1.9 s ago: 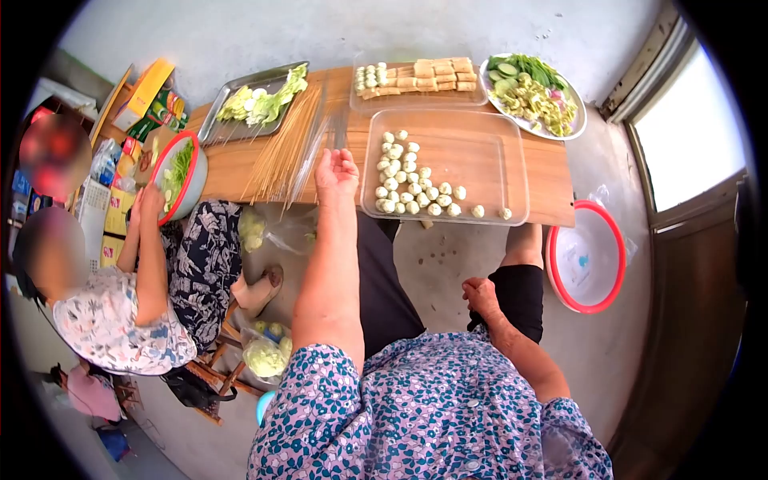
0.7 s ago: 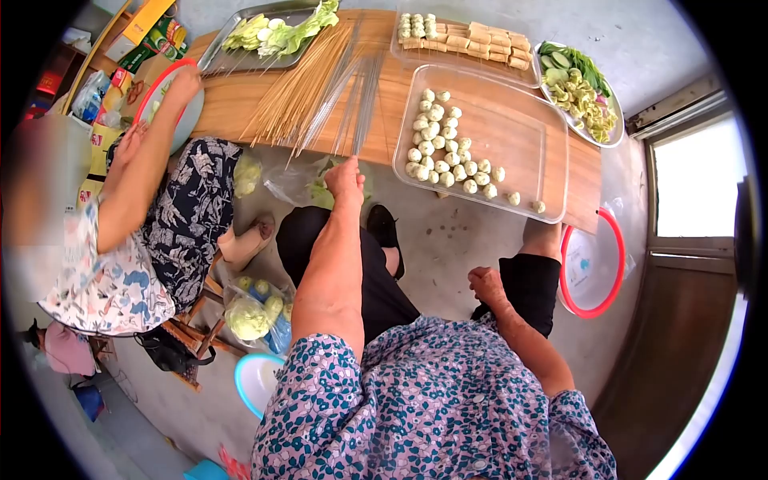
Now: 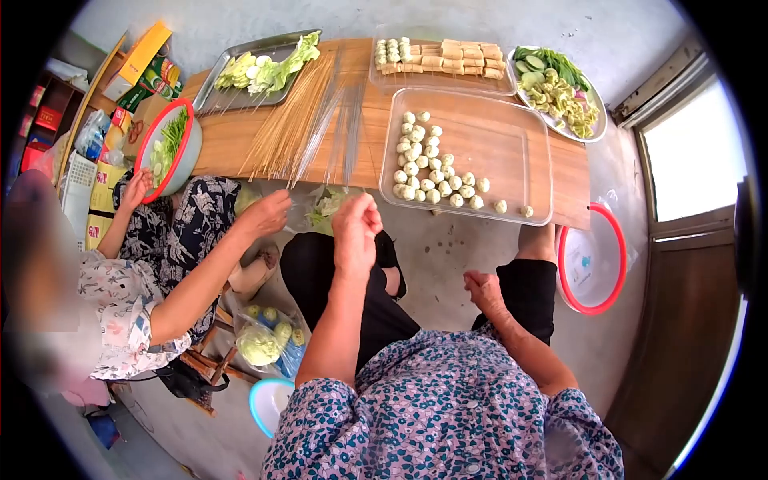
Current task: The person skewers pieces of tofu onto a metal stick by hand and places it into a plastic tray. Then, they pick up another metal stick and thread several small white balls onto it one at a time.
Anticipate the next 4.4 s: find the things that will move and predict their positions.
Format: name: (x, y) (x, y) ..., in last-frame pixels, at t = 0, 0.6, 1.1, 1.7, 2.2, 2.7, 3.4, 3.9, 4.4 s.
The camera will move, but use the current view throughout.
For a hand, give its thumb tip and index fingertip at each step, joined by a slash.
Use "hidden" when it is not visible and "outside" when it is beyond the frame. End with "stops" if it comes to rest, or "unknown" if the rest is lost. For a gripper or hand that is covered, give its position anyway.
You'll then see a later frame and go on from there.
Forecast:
thin metal skewer: (347, 154) (536, 241) (575, 278) (581, 287) (574, 271) (533, 275) (484, 265) (483, 265) (477, 263)
small white ball: (526, 211) (526, 211) (526, 211) (525, 207) (525, 203) (449, 186) (420, 188) (421, 189) (426, 191)
small white ball: (499, 205) (499, 205) (500, 204) hidden hidden (433, 202) (410, 202) stops
left hand: (366, 196)/(367, 201) (511, 301)/(508, 308) (508, 198)/(505, 191) (530, 208)/(516, 206) (528, 199)/(522, 200) (441, 177)/(449, 179) (411, 182)/(417, 182) (412, 183)/(418, 182) (417, 185)/(421, 185)
right hand: (468, 278)/(466, 274) (513, 252)/(528, 233) (574, 263)/(570, 256) (580, 268)/(575, 263) (577, 265)/(570, 258) (537, 273)/(527, 256) (487, 274)/(479, 267) (486, 275)/(478, 268) (474, 271)/(470, 265)

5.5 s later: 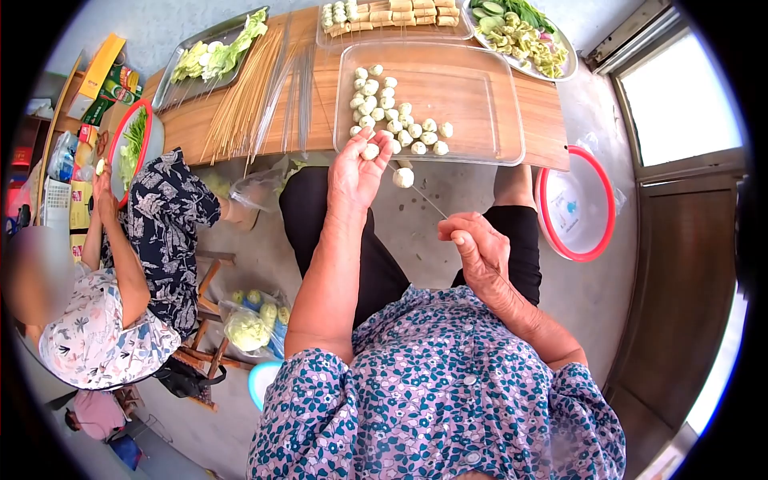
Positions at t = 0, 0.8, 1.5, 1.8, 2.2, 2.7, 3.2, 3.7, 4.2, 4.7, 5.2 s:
thin metal skewer: (455, 227) (447, 227) (441, 212) (443, 210) (441, 211) (451, 195) (493, 200) (496, 204) (468, 205) (464, 203) (449, 199)
small white ball: (403, 178) (395, 175) (392, 160) (396, 159) (398, 160) (414, 154) (461, 149) (453, 154) (423, 157) (419, 156) (408, 150)
small white ball: (370, 151) (375, 154) (381, 151) (385, 151) (387, 151) (404, 145) (453, 138) (443, 139) (413, 147) (409, 146) (400, 140)
left hand: (361, 136)/(371, 131) (372, 140)/(378, 130) (379, 138)/(389, 136) (384, 137)/(393, 134) (388, 137)/(396, 135) (390, 124)/(403, 126) (398, 126)/(388, 123) (374, 109)/(386, 108) (366, 112)/(378, 116) (366, 112)/(381, 118) (373, 115)/(390, 119)
right hand: (453, 233)/(446, 225) (438, 228)/(433, 223) (429, 206)/(425, 201) (432, 205)/(426, 200) (429, 205)/(427, 202) (444, 193)/(438, 190) (492, 195)/(480, 194) (497, 201)/(481, 200) (465, 203)/(455, 200) (461, 198)/(450, 200) (436, 197)/(435, 192)

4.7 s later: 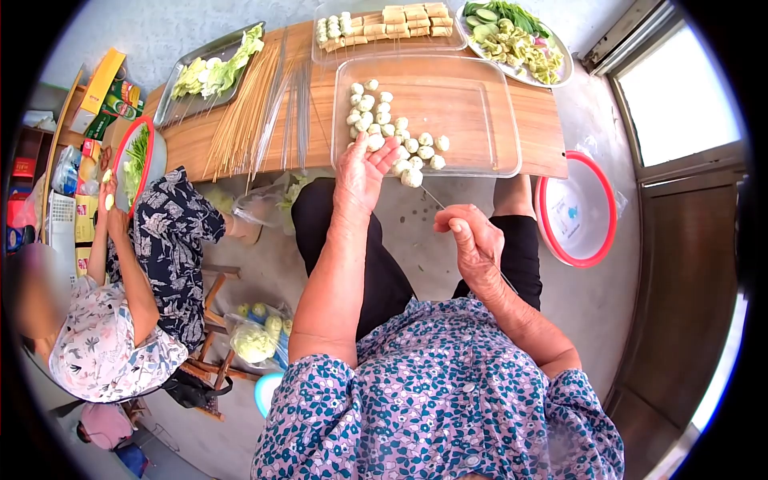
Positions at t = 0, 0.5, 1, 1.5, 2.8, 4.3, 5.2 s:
thin metal skewer: (457, 222) (443, 218) (468, 202) (491, 207) (462, 224) (409, 225) (402, 224)
small white ball: (412, 178) (402, 171) (434, 152) (461, 158) (427, 181) (386, 184) (380, 182)
small white ball: (402, 168) (393, 161) (426, 141) (454, 147) (418, 168) (379, 168) (372, 167)
small white ball: (374, 142) (380, 144) (417, 129) (446, 135) (407, 157) (369, 153) (362, 152)
small white ball: hidden hidden hidden hidden (391, 144) (363, 140) (355, 139)
left hand: (361, 131)/(376, 136) (368, 134)/(386, 137) (369, 132)/(377, 135) (405, 153)/(398, 147) (382, 134)/(392, 132) (348, 128)/(370, 128) (345, 129)/(361, 130)
right hand: (453, 218)/(444, 218) (430, 217)/(429, 211) (461, 198)/(457, 194) (490, 205)/(480, 201) (454, 230)/(452, 222) (414, 243)/(403, 239) (407, 238)/(398, 236)

